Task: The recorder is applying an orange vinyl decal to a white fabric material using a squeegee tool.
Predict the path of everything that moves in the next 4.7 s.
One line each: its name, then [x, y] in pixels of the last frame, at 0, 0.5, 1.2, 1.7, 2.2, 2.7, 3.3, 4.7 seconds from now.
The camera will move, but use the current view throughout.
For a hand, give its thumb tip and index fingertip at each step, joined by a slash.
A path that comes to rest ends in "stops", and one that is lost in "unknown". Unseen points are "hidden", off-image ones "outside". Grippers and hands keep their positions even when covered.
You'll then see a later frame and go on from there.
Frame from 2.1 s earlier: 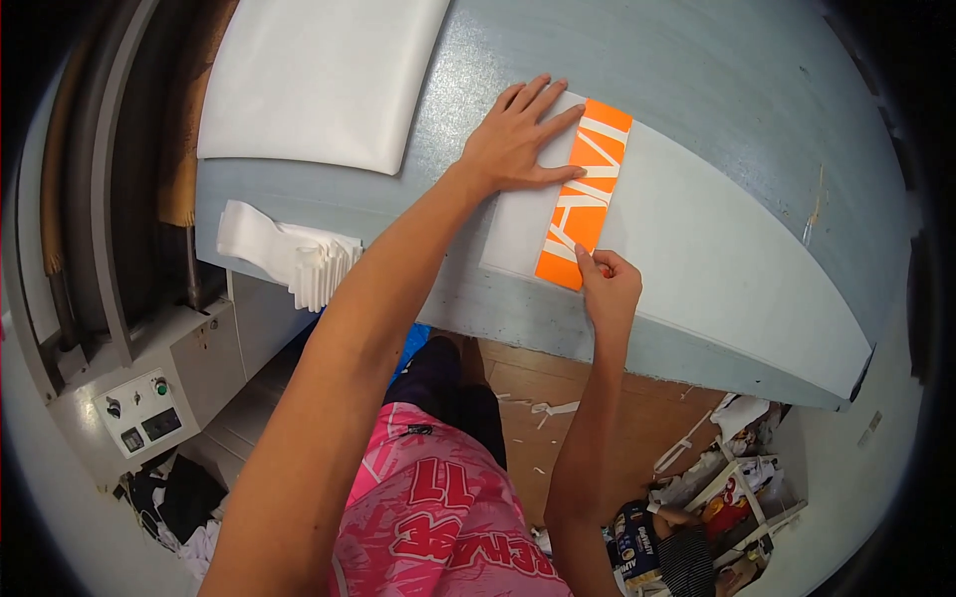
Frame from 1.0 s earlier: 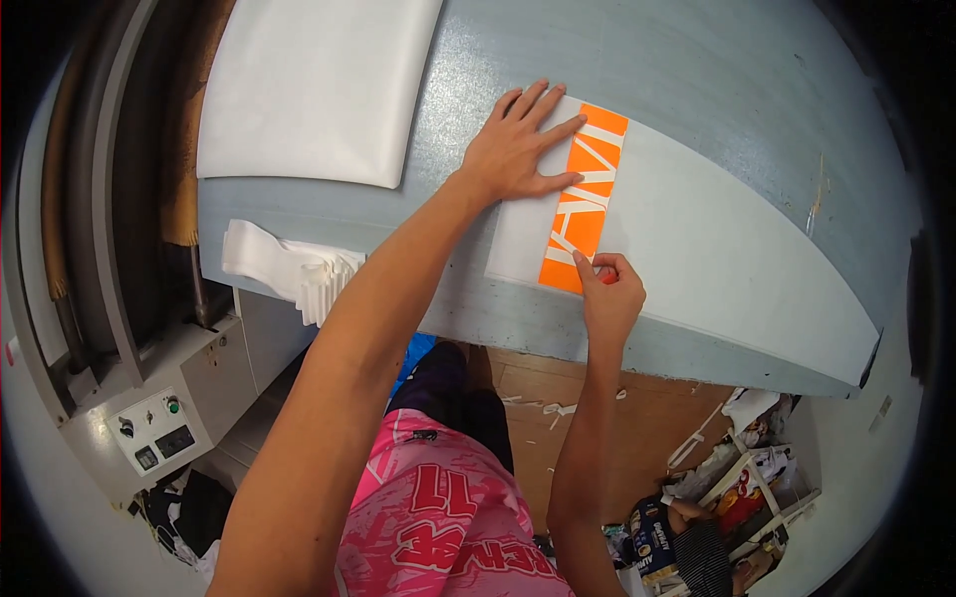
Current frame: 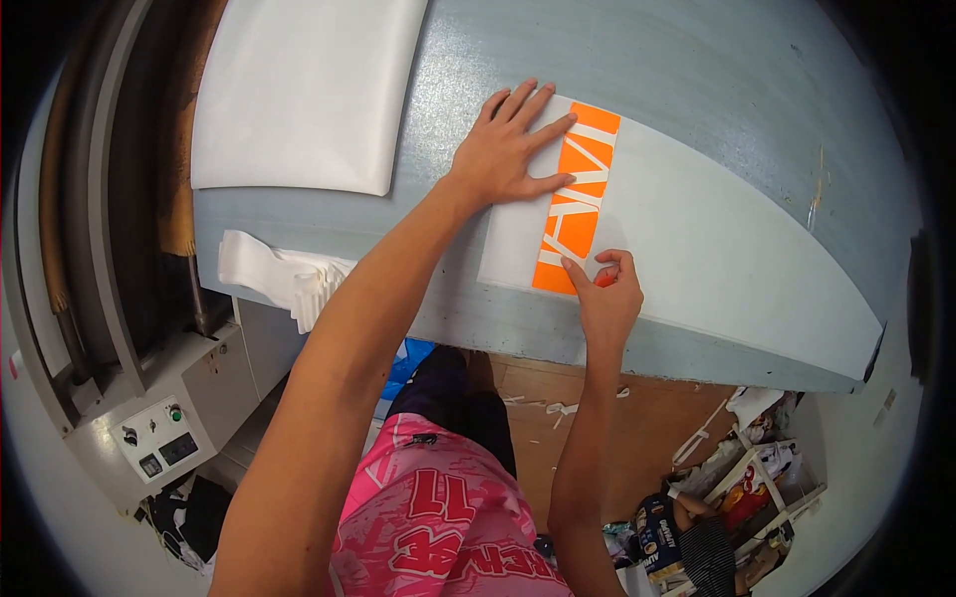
left hand: [571, 176]/[574, 116] [570, 175]/[575, 117] [569, 177]/[576, 116] [572, 176]/[576, 118] [572, 180]/[575, 120] [572, 198]/[575, 120] [572, 195]/[574, 118] [564, 222]/[583, 149]
right hand: [567, 260]/[598, 265] [562, 263]/[598, 266] [561, 264]/[598, 265] [561, 265]/[600, 266] [560, 262]/[599, 264] [562, 265]/[599, 265] [561, 268]/[600, 267] [559, 274]/[589, 197]

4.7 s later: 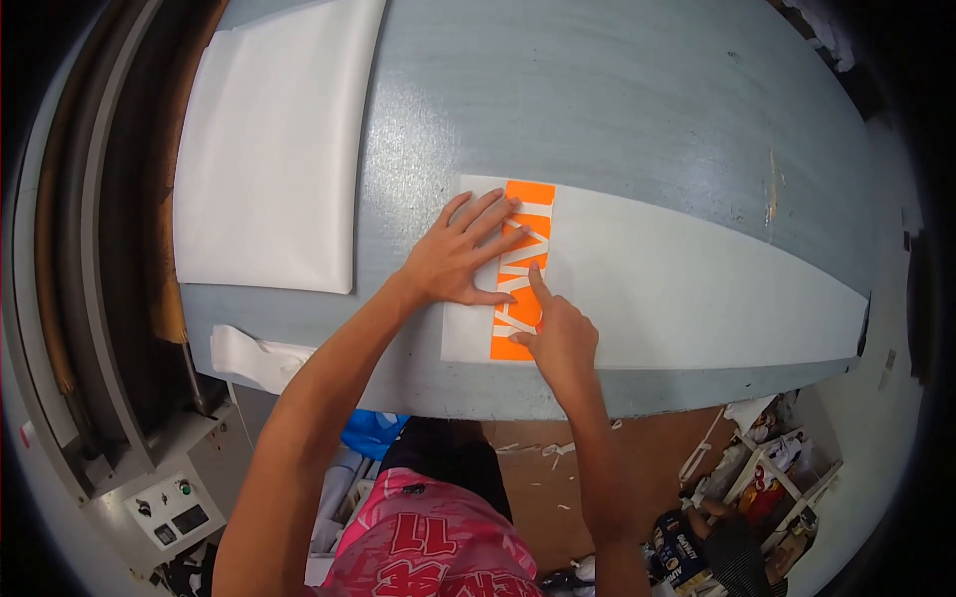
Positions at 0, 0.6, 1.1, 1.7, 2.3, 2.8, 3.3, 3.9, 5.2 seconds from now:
small red-orange chalk-like tool: hidden [571, 299] [575, 204] [565, 191] [569, 215] [567, 191] [563, 210] [553, 293] [651, 359]
left hand: [514, 292]/[523, 220] [515, 297]/[523, 229] [514, 296]/[523, 229] [517, 294]/[521, 233] [518, 292]/[521, 232] [517, 292]/[521, 232] [517, 293]/[523, 232] [511, 290]/[523, 226] [509, 243]/[506, 184]
right hand: [518, 338]/[537, 263] [552, 295]/[570, 265] [570, 207]/[585, 187] [560, 196]/[566, 172] [561, 218]/[568, 194] [560, 197]/[568, 173] [557, 215]/[565, 191] [546, 299]/[554, 275] [648, 356]/[670, 351]

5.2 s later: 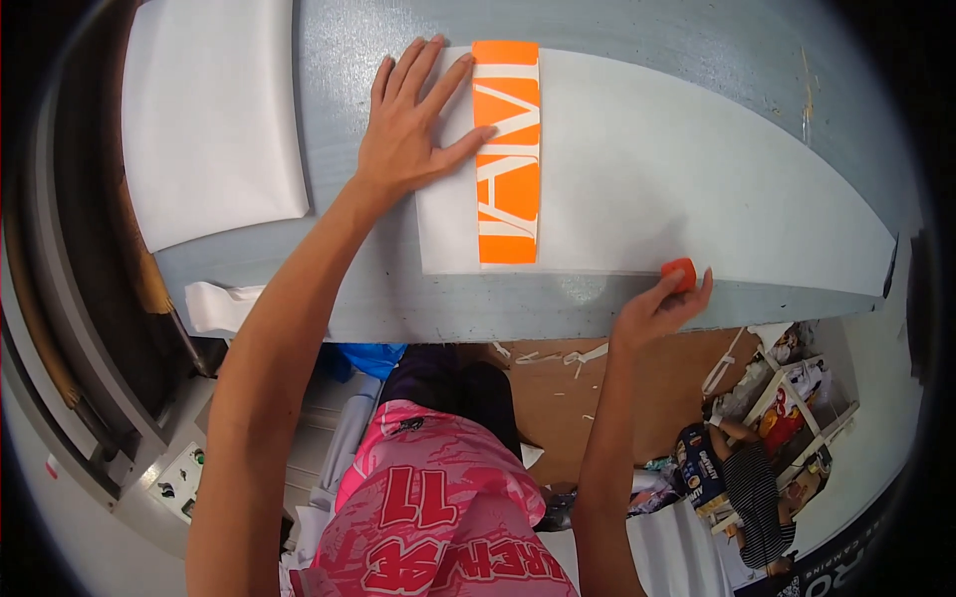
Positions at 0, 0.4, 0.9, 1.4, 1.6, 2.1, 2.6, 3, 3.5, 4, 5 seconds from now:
orange strip with white lettering: [508, 152] [509, 156] [501, 162] [501, 166] [519, 163] [579, 165] [578, 161] [576, 168] [577, 161] [579, 162] [573, 168]
small red-orange chalk-like tool: [678, 275] [677, 278] [668, 269] [667, 268] [679, 278] [672, 273] [681, 280] [636, 225] [621, 177] [642, 274] [607, 282]
left hand: [490, 135]/[477, 64] [482, 134]/[458, 68] [471, 90]/[463, 55] [508, 147]/[465, 80] [545, 178]/[485, 138] [557, 150]/[544, 136] [547, 145]/[545, 144] [547, 153]/[543, 153] [556, 160]/[548, 150] [539, 109]/[536, 74] [563, 138]/[562, 86]
right hand: [675, 271]/[700, 265] [678, 276]/[700, 270] [669, 264]/[692, 258] [670, 268]/[691, 261] [679, 273]/[699, 267] [675, 273]/[694, 266] [681, 275]/[697, 268] [639, 192]/[637, 197] [578, 161]/[605, 168] [605, 234]/[632, 227] [573, 255]/[598, 242]

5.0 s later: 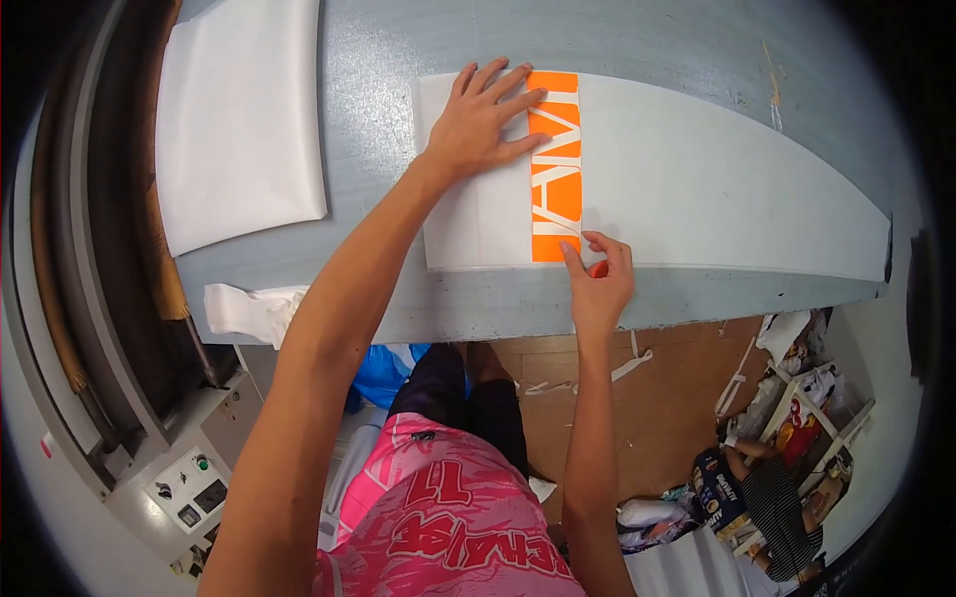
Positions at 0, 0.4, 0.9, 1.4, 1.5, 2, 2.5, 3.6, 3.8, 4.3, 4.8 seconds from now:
left hand: [546, 139]/[542, 95] [546, 140]/[542, 95] [542, 140]/[541, 95] [546, 139]/[535, 80] [542, 140]/[533, 84] [546, 142]/[535, 87] [549, 144]/[536, 85] [543, 146]/[520, 84] [544, 146]/[530, 94] [537, 143]/[535, 112] [554, 199]/[547, 112]

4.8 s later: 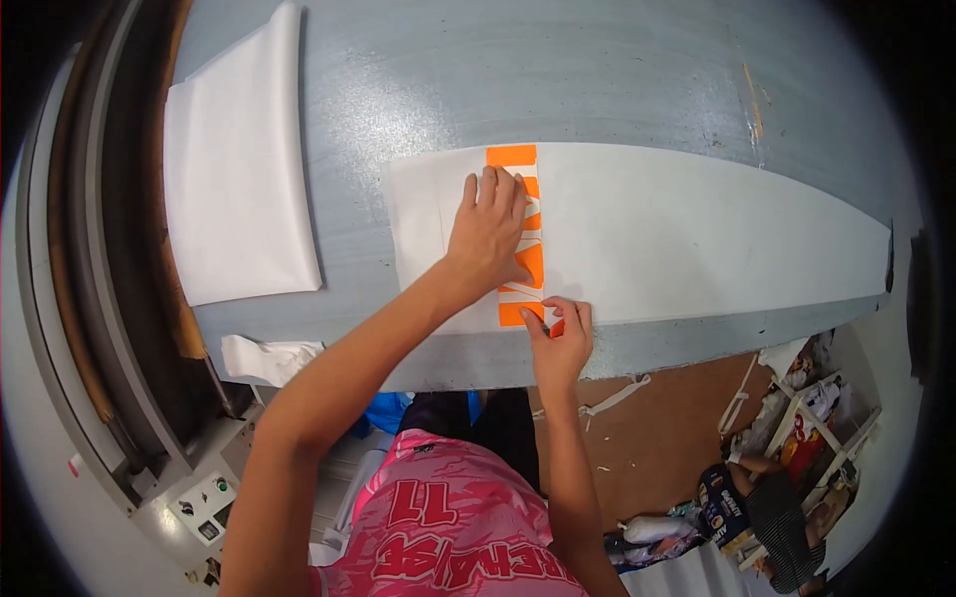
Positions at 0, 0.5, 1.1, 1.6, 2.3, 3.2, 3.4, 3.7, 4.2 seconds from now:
small red-orange chalk-like tool: [557, 328] [574, 280] [565, 194] [569, 190] [554, 155] [551, 223] [553, 259] [551, 333] [554, 384]
left hand: [523, 267]/[513, 187] [516, 242]/[511, 180] [529, 233]/[515, 182] [517, 239]/[515, 182] [528, 240]/[522, 183] [522, 233]/[518, 181] [517, 233]/[517, 182] [512, 231]/[513, 177] [520, 274]/[511, 181]
right hand: [527, 314]/[547, 303] [565, 290]/[579, 259] [567, 199]/[574, 186] [574, 185]/[584, 169] [547, 154]/[558, 139] [547, 223]/[555, 206] [549, 260]/[556, 242] [547, 334]/[554, 320] [548, 388]/[555, 369]

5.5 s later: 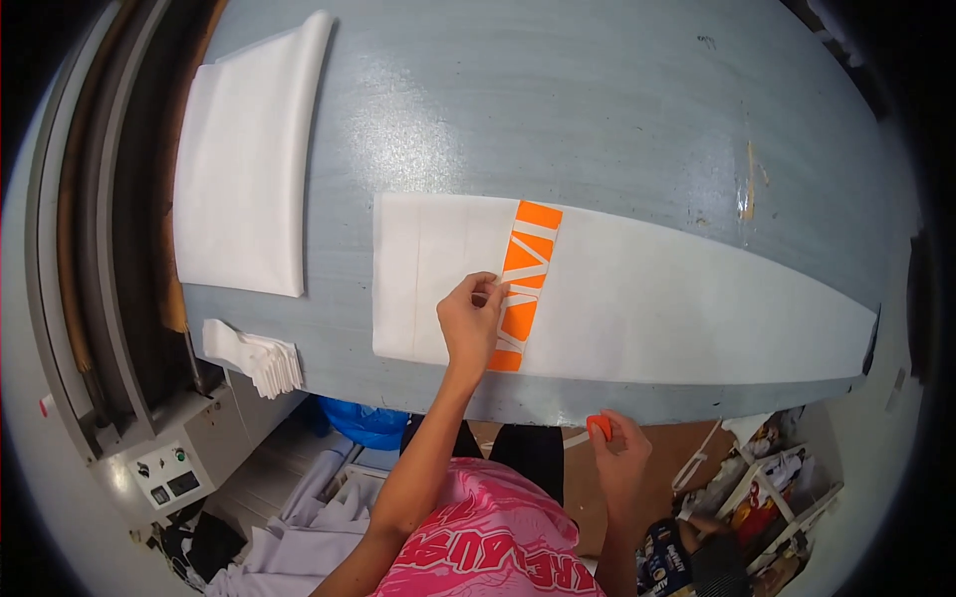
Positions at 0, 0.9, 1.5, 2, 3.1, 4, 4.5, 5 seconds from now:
small red-orange chalk-like tool: [599, 427] [590, 322] [575, 297] [569, 301] stops
left hand: [504, 285]/[494, 283] [467, 282]/[459, 261] [502, 302]/[496, 284] [490, 274]/[486, 236] [508, 282]/[524, 226] [516, 280]/[525, 224] [513, 282]/[512, 214] [512, 283]/[512, 222]
right hand: [595, 430]/[604, 414] [562, 310]/[571, 311] [544, 283]/[556, 287] [539, 284]/[554, 291] stops

